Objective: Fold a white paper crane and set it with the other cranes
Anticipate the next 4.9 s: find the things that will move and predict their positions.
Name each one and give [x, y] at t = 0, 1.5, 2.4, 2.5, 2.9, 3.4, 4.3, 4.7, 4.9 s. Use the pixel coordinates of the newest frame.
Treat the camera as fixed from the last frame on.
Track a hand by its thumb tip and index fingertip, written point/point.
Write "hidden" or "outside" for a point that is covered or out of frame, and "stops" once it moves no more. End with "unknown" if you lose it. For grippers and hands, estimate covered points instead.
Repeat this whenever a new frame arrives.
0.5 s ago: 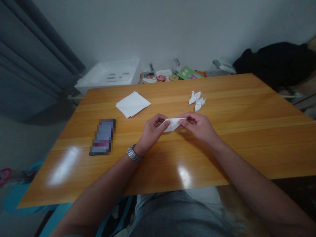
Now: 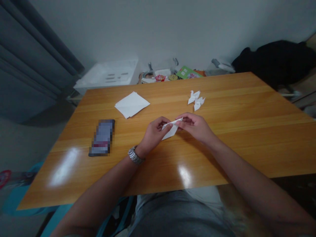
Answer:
partly folded white origami paper: [171, 129] [173, 136] [170, 137] [170, 137] [174, 130] [173, 132] [175, 125] stops
left hand: [173, 125]/[170, 125] [176, 127]/[172, 129] [176, 127]/[173, 128] [176, 127]/[173, 128] [175, 125]/[173, 126] [174, 126]/[172, 127] [173, 124]/[171, 126] [169, 121]/[168, 124] [168, 120]/[167, 122]
right hand: [176, 123]/[176, 120] [175, 124]/[176, 126] [175, 126]/[175, 126] [176, 124]/[175, 126] [180, 117]/[180, 121] [176, 124]/[175, 126] [179, 121]/[178, 122] [180, 119]/[180, 119] [180, 119]/[180, 119]

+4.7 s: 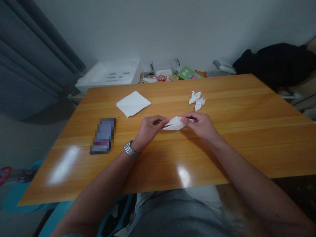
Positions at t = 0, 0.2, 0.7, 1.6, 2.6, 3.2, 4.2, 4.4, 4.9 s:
partly folded white origami paper: [176, 123] [176, 123] [176, 122] [174, 126] [174, 129] [171, 126] stops
left hand: [170, 121]/[168, 123] [169, 120]/[168, 122] [167, 118]/[165, 119] [172, 124]/[171, 126] [173, 124]/[172, 125] [168, 120]/[167, 123] [170, 133]/[176, 128] [170, 133]/[175, 128] [168, 133]/[170, 130]
right hand: [181, 119]/[180, 119] [181, 119]/[181, 119] [181, 118]/[181, 118] [176, 123]/[176, 124] [176, 124]/[176, 125] [179, 121]/[179, 124] [178, 127]/[173, 128] stops

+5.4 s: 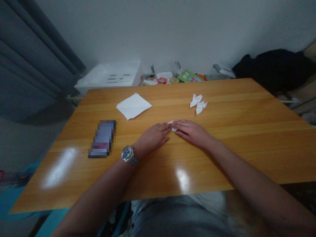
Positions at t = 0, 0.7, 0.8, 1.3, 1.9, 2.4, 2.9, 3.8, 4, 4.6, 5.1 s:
partly folded white origami paper: [172, 126] [172, 125] [172, 125] [172, 124] [175, 124] [177, 125] [178, 125] [179, 126] [179, 127] [175, 134] [173, 130]
left hand: [169, 138]/[172, 129] [172, 140]/[173, 126] [172, 141]/[173, 127] [173, 140]/[173, 126] [173, 139]/[173, 126] [174, 139]/[174, 127] [176, 139]/[179, 128] [176, 140]/[179, 131] [175, 138]/[179, 132] [173, 134]/[174, 125] [172, 127]/[169, 127]
right hand: [177, 133]/[170, 127] [174, 134]/[173, 120] [174, 134]/[173, 121] [172, 133]/[171, 120] [181, 133]/[179, 120] [189, 136]/[187, 123] [196, 131]/[189, 123] [190, 127]/[187, 125] [189, 127]/[186, 126] [187, 132]/[184, 133] [185, 124]/[183, 119]

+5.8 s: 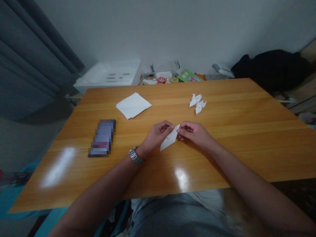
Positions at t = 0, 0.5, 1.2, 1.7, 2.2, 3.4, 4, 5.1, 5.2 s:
partly folded white origami paper: [170, 137] [175, 137] [176, 140] [177, 139] [181, 137] [182, 134] [181, 132] [175, 125] [174, 124]
left hand: [176, 127]/[174, 130] [175, 127]/[171, 128] [175, 125]/[172, 127] [173, 124]/[174, 126] [173, 127]/[174, 124] [176, 129]/[173, 131] [177, 128]/[175, 129] [174, 125]/[170, 129] [173, 125]/[170, 128]
right hand: [177, 131]/[179, 132] [174, 132]/[176, 135] [174, 135]/[174, 138] [176, 133]/[176, 137] [178, 130]/[177, 134] [176, 133]/[177, 133] [176, 134]/[176, 132] [175, 135]/[176, 137] [176, 134]/[175, 136]

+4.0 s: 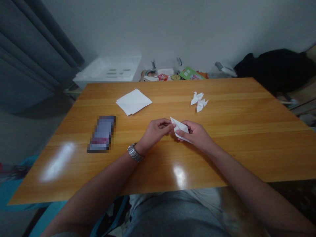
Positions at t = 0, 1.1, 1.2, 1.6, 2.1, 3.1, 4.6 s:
partly folded white origami paper: [181, 130] [175, 123] [174, 122] [176, 123] [175, 124] [175, 128] [175, 127]
left hand: [177, 126]/[175, 127] [174, 123]/[170, 126] [173, 123]/[170, 126] [174, 124]/[172, 126] [175, 126]/[172, 128] [170, 131]/[174, 128] [175, 131]/[176, 130]
right hand: [175, 132]/[176, 130] [175, 132]/[176, 134] [175, 132]/[175, 134] [177, 129]/[175, 133] [175, 133]/[173, 137] [179, 135]/[179, 136] [180, 130]/[178, 132]

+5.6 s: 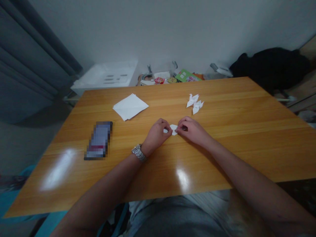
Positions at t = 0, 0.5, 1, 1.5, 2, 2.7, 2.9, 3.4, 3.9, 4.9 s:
partly folded white origami paper: [174, 130] [173, 129] [174, 130] [174, 130] [173, 127] [171, 126] [172, 126] [169, 126] stops
left hand: [171, 130]/[171, 132] [171, 131]/[171, 129] [171, 129]/[173, 129] [171, 133]/[173, 132] [170, 136]/[174, 129] [165, 134]/[170, 127] [165, 134]/[170, 127] [166, 135]/[171, 127] [163, 138]/[168, 130] [165, 138]/[166, 130]
right hand: [177, 129]/[178, 131] [177, 129]/[177, 130] [178, 129]/[177, 130] [178, 129]/[177, 128] [178, 128]/[175, 128] [181, 132]/[175, 130] [181, 132]/[175, 131] [175, 137]/[169, 127] [175, 138]/[169, 128] [177, 135]/[172, 128]

